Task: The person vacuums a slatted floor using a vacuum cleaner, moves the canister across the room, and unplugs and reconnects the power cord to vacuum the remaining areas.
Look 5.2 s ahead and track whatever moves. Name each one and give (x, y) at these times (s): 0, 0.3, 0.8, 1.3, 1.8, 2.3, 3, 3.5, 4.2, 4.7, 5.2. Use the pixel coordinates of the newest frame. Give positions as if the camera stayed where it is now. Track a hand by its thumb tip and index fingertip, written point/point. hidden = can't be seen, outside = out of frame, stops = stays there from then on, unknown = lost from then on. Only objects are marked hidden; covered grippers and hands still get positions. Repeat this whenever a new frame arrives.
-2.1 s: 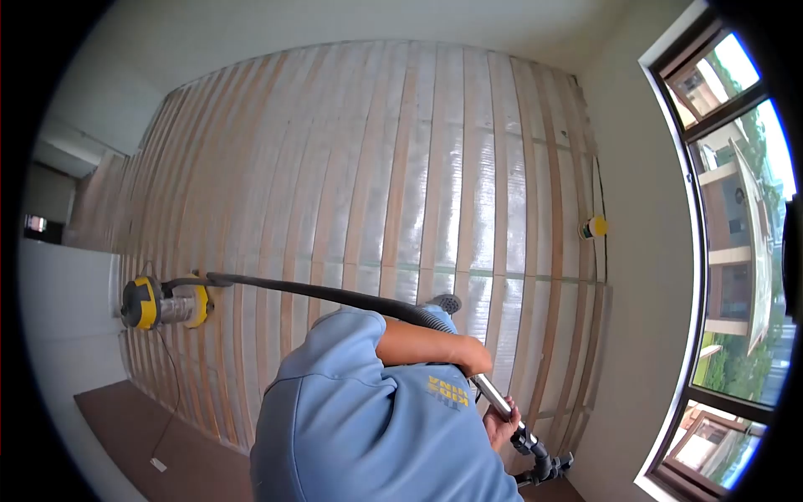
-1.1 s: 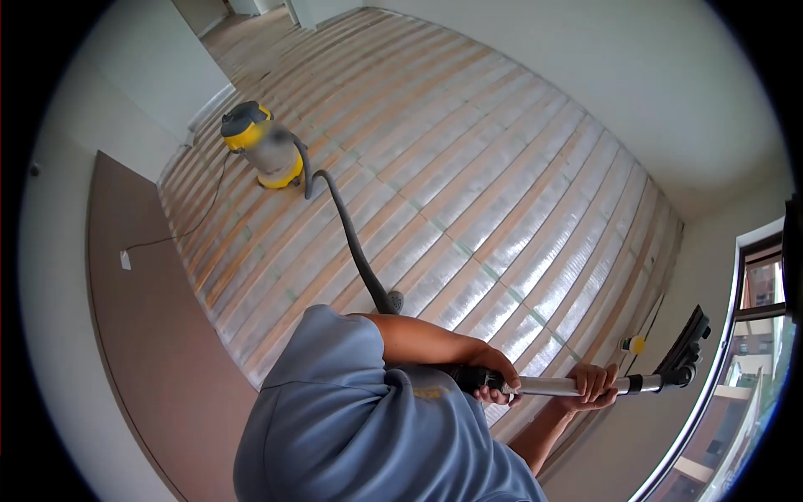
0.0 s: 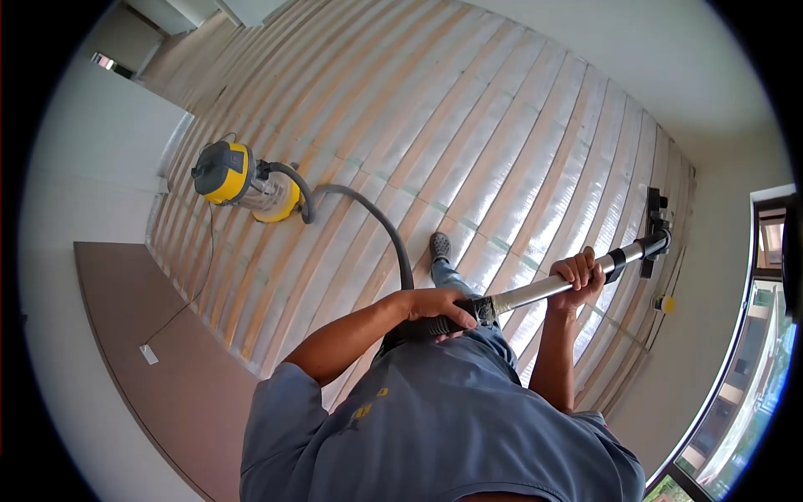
yellow and steel vacuum canister: (247, 183) (247, 183) (247, 183) (244, 178) (253, 186) (259, 183) (347, 147) (503, 176) (610, 212) (632, 232) (675, 304)
metal vacuum wand with black floor head: (580, 274) (552, 128) (437, 126) (449, 144) (378, 265) (361, 312) (386, 356) (425, 427) (586, 421) (610, 390) (627, 454)
gray ribbed vacuum hose: (389, 228) (396, 154) (370, 137) (316, 185) (301, 193) (306, 204) (377, 243) (440, 294) (616, 342) (645, 357) (656, 409)
left hand: (475, 326)/(467, 328) (489, 203)/(483, 224) (390, 139)/(383, 157) (228, 160)/(223, 159) (217, 164)/(214, 158) (231, 168)/(230, 164) (322, 154)/(332, 147) (478, 164)/(486, 164) (615, 201)/(615, 197) (637, 212)/(636, 207) (664, 336)/(659, 332)
right hand: (600, 264)/(593, 270) (523, 154)/(519, 151) (438, 144)/(432, 148) (438, 174)/(439, 178) (350, 283)/(346, 288) (335, 316)/(331, 319) (364, 352)/(361, 352) (403, 414)/(398, 412) (579, 403)/(571, 405) (604, 380)/(597, 380) (622, 449)/(622, 447)

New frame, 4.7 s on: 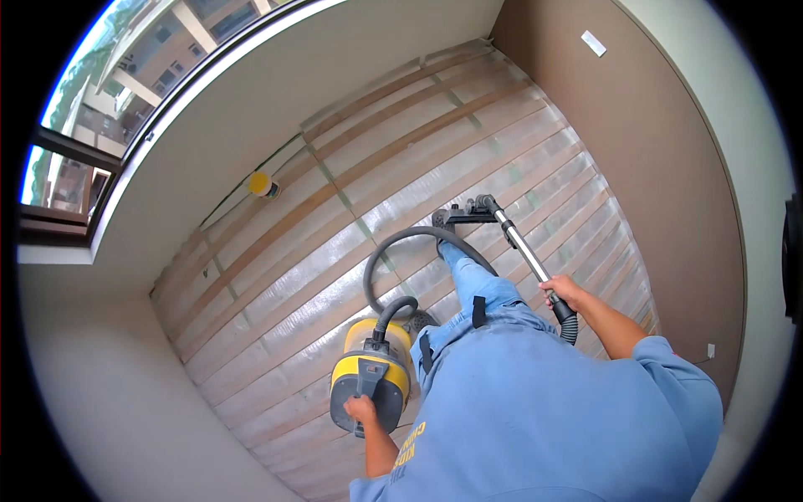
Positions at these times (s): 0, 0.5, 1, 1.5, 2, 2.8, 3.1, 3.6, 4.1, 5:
yellow and steel vacuum canister: (373, 374) (357, 373) stops
metal vacuum wand with black floor head: (521, 247) (503, 105) (467, 5) (432, 30) (476, 17) (462, 21) (446, 20) (464, 6) (472, 32) (482, 44)
gray ribbed vacuum hose: (429, 231) (437, 135) (445, 54) (337, 46) (419, 11) (418, 19) (400, 12) outside (448, 2) (460, 48)
left hand: (363, 396)/(355, 396) (380, 236)/(379, 240) (454, 37)/(455, 53) (384, 38)/(384, 33) (441, 17)/(436, 24) (439, 33)/(434, 33) (418, 17)/(412, 19) outside/(429, 1) (460, 17)/(458, 18) (474, 45)/(468, 47)
right hand: (540, 284)/(544, 286) (526, 136)/(525, 141) (458, 21)/(458, 27) (403, 41)/(399, 42) (449, 14)/(446, 17) (450, 17)/(446, 21) (494, 22)/(486, 34) (513, 20)/(510, 23) (491, 45)/(485, 47) (475, 48)/(474, 52)

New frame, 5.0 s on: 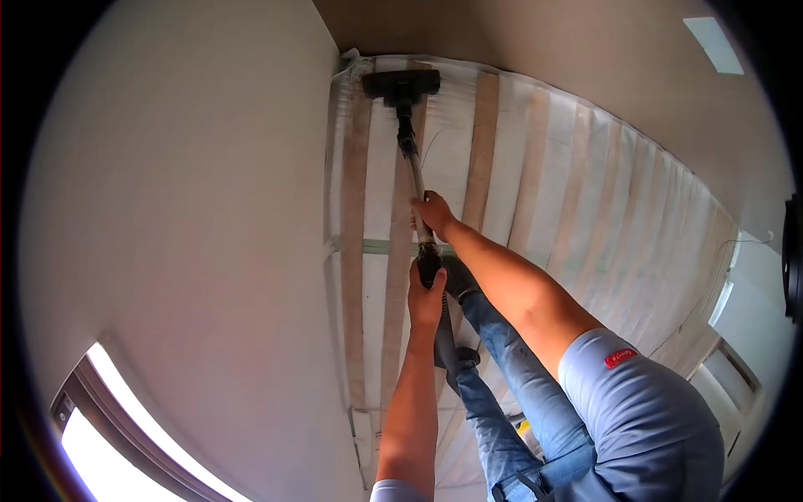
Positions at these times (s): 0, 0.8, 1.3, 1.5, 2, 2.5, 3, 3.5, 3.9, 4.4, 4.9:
metal vacuum wand with black floor head: (414, 173) (404, 186) (391, 214) (374, 160) (362, 158) (381, 244) (425, 314) (427, 373) (455, 390) (473, 333) (472, 388)
gray ribbed vacuum hose: (447, 341) (418, 365) (397, 381) (403, 376) (419, 362) (438, 395) (464, 406) (430, 419) (457, 429) (456, 432) (475, 422)
left hand: (444, 271)/(420, 257) (424, 291)/(397, 270) (429, 328)/(396, 303) (399, 259)/(368, 234) (390, 257)/(357, 229) (407, 339)/(381, 316) (450, 390)/(430, 378) (457, 437)/(439, 427) (494, 441)/(472, 434) (508, 396)/(485, 385) (541, 434)/(534, 424)
right hand: (411, 202)/(417, 203) (395, 242)/(399, 245) (389, 279)/(394, 277) (365, 214)/(369, 220) (358, 208)/(361, 214) (376, 296)/(381, 301) (417, 359)/(421, 361) (426, 404)/(425, 402) (464, 415)/(469, 415) (476, 344)/(479, 346) (505, 402)/(508, 398)

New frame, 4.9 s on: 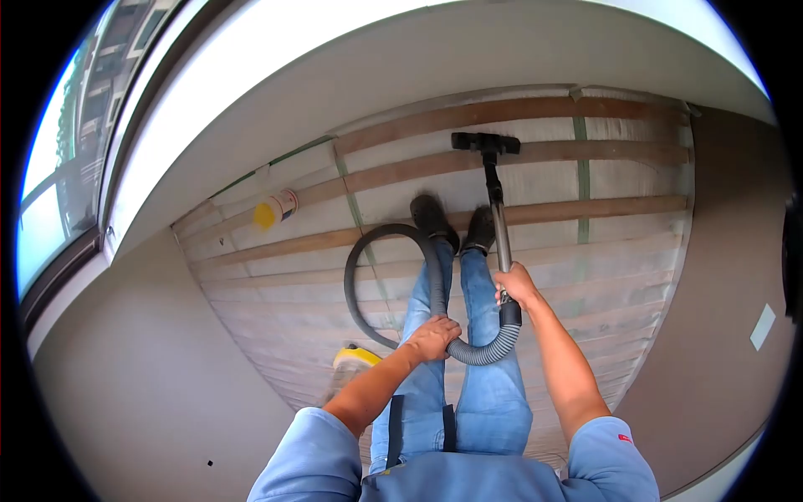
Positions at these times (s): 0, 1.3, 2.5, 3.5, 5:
metal vacuum wand with black floor head: (499, 220) (321, 185) (445, 153) (540, 195) (440, 188)
gray ribbed vacuum hose: (429, 254) (334, 252) (396, 267) (427, 270) (382, 281)
left hand: (449, 353)/(459, 335) (375, 280)/(362, 261) (520, 282)/(502, 242) (507, 371)/(523, 336) (407, 353)/(401, 323)
right hand: (499, 273)/(501, 275) (348, 194)/(357, 191) (478, 168)/(498, 165) (558, 238)/(562, 238) (445, 220)/(451, 221)

